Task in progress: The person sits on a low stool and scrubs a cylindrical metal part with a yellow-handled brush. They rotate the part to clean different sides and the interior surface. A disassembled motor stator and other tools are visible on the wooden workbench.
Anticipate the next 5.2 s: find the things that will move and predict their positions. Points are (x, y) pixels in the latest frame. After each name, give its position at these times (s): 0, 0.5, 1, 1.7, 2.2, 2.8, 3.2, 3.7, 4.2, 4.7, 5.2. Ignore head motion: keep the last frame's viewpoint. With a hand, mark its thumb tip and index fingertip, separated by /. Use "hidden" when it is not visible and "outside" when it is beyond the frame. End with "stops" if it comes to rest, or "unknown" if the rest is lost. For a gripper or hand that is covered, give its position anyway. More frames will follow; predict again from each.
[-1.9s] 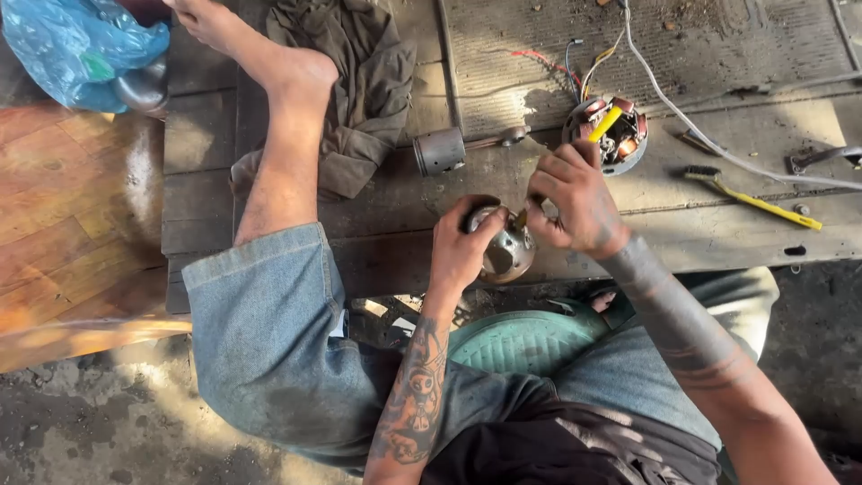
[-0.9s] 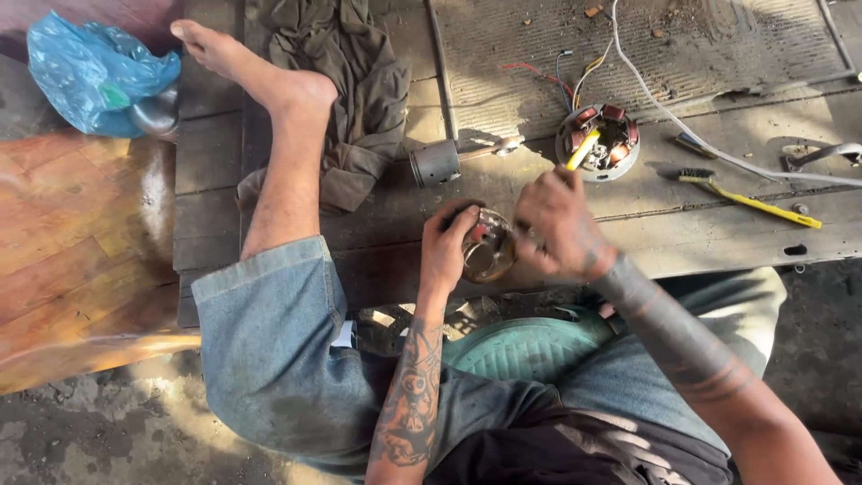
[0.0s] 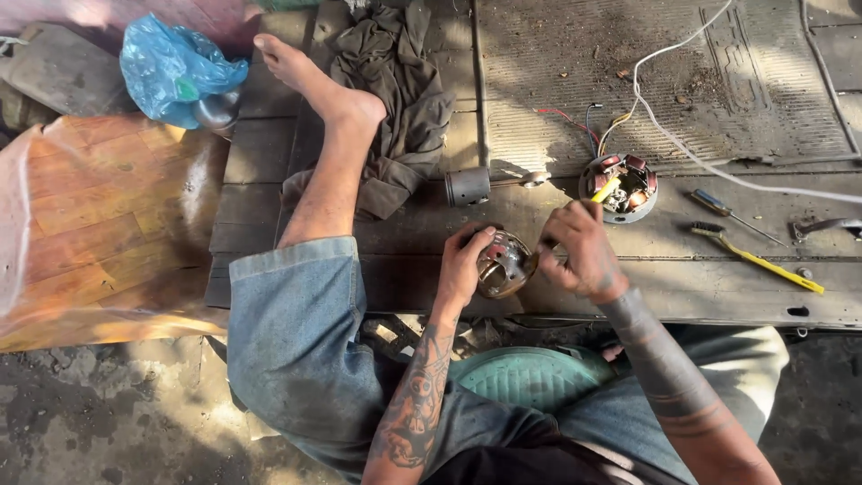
yellow-handled wire brush: (572, 222) (572, 220) (567, 218) (555, 226) (558, 236) (575, 228) (561, 236) (566, 236) (566, 226) (561, 224) (575, 232)
right hand: (541, 252)/(550, 251) (536, 248)/(541, 250) (531, 248)/(541, 247) (519, 261)/(523, 246) (527, 267)/(523, 247) (541, 254)/(540, 238) (523, 271)/(524, 259) (532, 265)/(531, 250) (524, 262)/(522, 247) (524, 267)/(520, 244) (542, 255)/(539, 236)

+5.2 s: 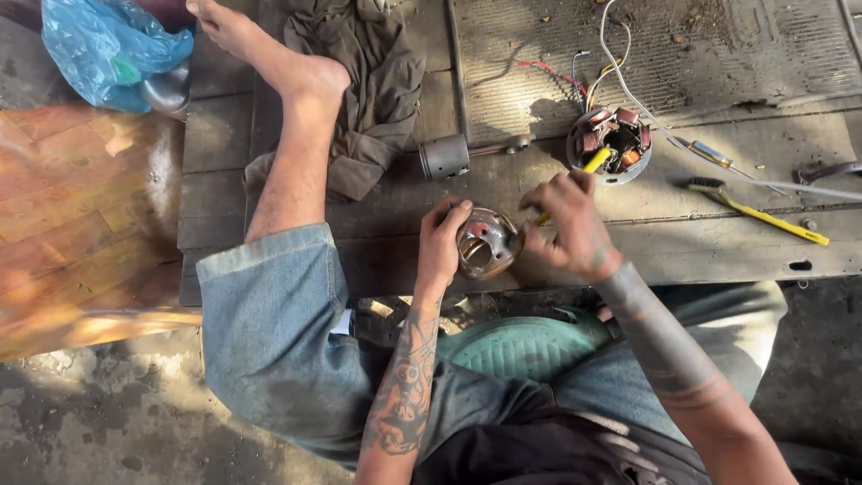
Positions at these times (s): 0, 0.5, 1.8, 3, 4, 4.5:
shiny cylindrical metal cup with holes: (485, 244) (469, 243) (493, 245) (498, 246) stops
yellow-handled wire brush: (560, 201) (611, 226) (568, 318) (542, 304) (544, 310) (538, 314)
left hand: (475, 204)/(473, 222) (453, 215)/(449, 209) (501, 230)/(498, 208) (502, 231)/(494, 212) stops
right hand: (525, 229)/(521, 208) (600, 221)/(591, 207) (562, 308)/(552, 268) (545, 297)/(533, 256) (541, 304)/(532, 264) (537, 314)/(530, 272)

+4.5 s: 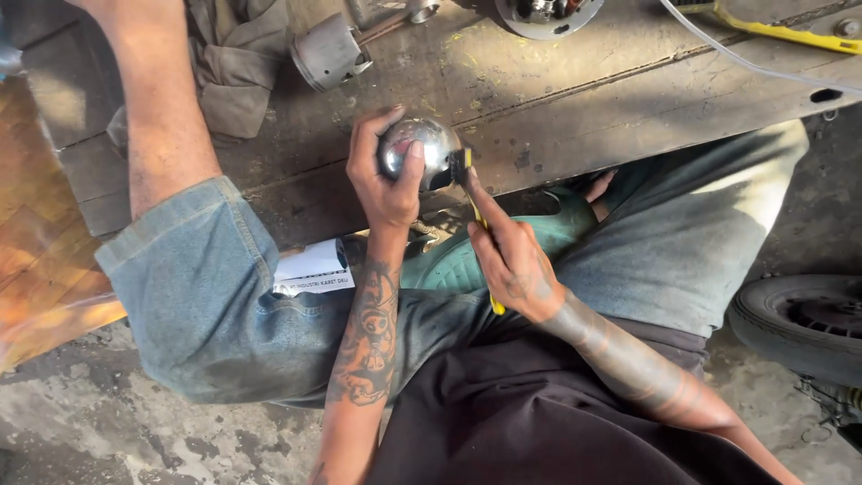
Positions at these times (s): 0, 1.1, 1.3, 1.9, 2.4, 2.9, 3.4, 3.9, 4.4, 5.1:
yellow-handled wire brush: (481, 230) (486, 227) (485, 234) (494, 215) (501, 221) (498, 200) (529, 89) (499, 201) (488, 220) (489, 211)
left hand: (418, 141)/(403, 111) (414, 142)/(404, 116) (412, 139)/(401, 113) (412, 140)/(402, 112) (416, 145)/(411, 113) (413, 146)/(413, 106) (418, 142)/(411, 104) (421, 137)/(408, 104) (422, 141)/(405, 118) (414, 145)/(403, 132)
right hand: (479, 231)/(464, 182) (480, 215)/(476, 167) (478, 223)/(474, 173) (486, 200)/(478, 152) (492, 210)/(476, 163) (498, 183)/(486, 140) (521, 101)/(519, 30) (503, 206)/(483, 165) (486, 221)/(480, 186) (484, 214)/(479, 175)

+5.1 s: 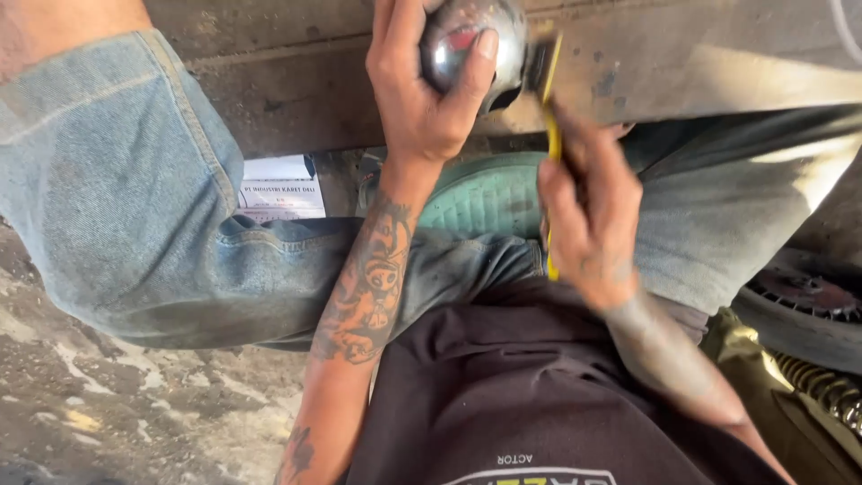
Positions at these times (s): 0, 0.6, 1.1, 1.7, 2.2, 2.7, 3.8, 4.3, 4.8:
yellow-handled wire brush: (554, 156) (558, 171) (555, 153) (553, 174) (551, 168) (557, 168) (573, 145) (560, 146) (556, 145)
left hand: (485, 37)/(461, 10) (486, 48)/outside (491, 45)/outside (487, 38)/outside (485, 35)/outside (490, 30)/outside (485, 35)/outside (485, 31)/outside (487, 31)/outside
right hand: (547, 160)/(551, 102) (557, 167)/(548, 114) (554, 147)/(543, 97) (544, 170)/(535, 121) (552, 154)/(541, 107) (552, 158)/(539, 109) (568, 127)/(548, 82) (550, 142)/(543, 90) (561, 121)/(543, 77)

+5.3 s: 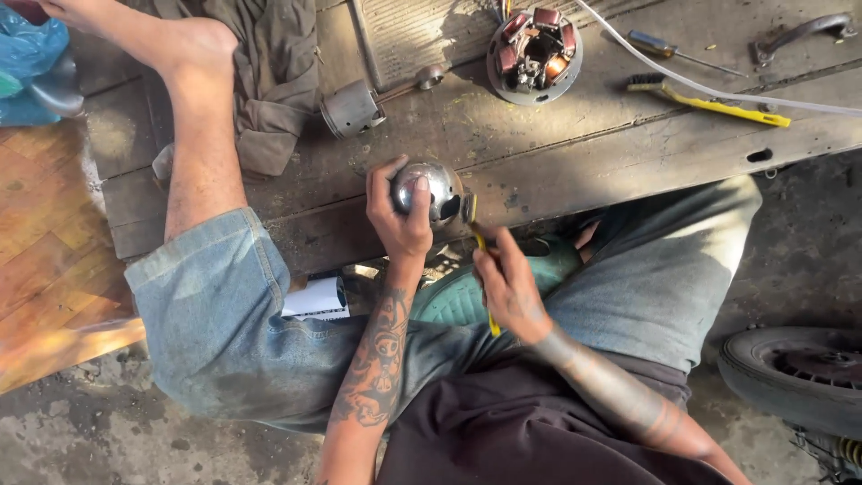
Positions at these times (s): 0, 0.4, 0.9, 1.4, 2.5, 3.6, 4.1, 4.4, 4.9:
yellow-handled wire brush: (483, 263) (475, 248) (474, 245) (471, 243) (467, 262) (473, 239) (475, 236) (471, 248) (498, 245)
right hand: (480, 251)/(469, 231) (476, 236)/(471, 214) (473, 234)/(470, 215) (472, 229)/(468, 215) (461, 251)/(458, 230) (465, 229)/(459, 205) (467, 224)/(462, 202) (463, 243)/(464, 218) (501, 233)/(495, 204)

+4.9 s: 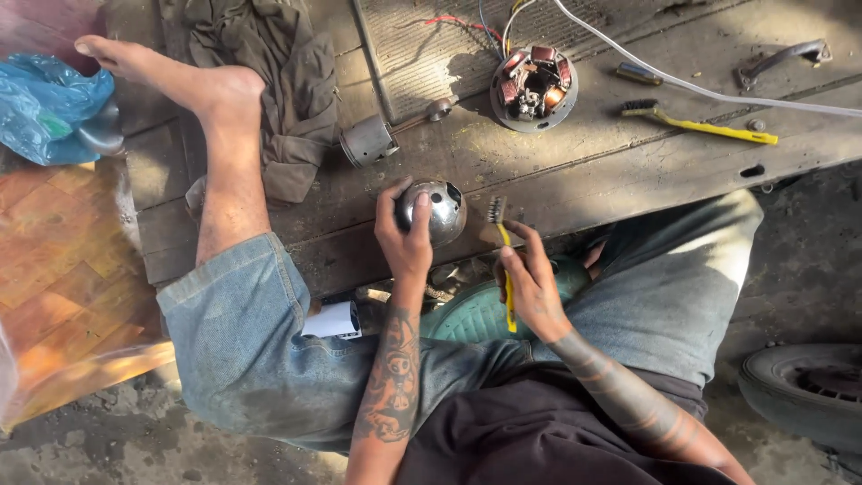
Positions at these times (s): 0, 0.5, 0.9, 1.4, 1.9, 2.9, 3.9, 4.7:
shiny cylindrical metal cup with holes: (432, 213) (434, 220) (436, 220) (420, 206) (429, 213) (424, 209) (417, 230) (395, 208)
yellow-handled wire brush: (508, 263) (572, 228) (520, 210) (493, 187) (502, 169) (485, 185) (483, 185) (487, 233)
left hand: (425, 194)/(411, 180) (450, 238)/(416, 183) (436, 226)/(426, 178) (396, 200)/(406, 170) (418, 203)/(420, 170) (431, 191)/(410, 172) (389, 226)/(403, 175) (342, 208)/(369, 185)
right hand: (510, 251)/(504, 224) (568, 230)/(554, 216) (497, 204)/(511, 222) (461, 205)/(482, 207) (471, 200)/(480, 190) (443, 200)/(460, 196) (448, 195)/(440, 182) (491, 240)/(483, 219)

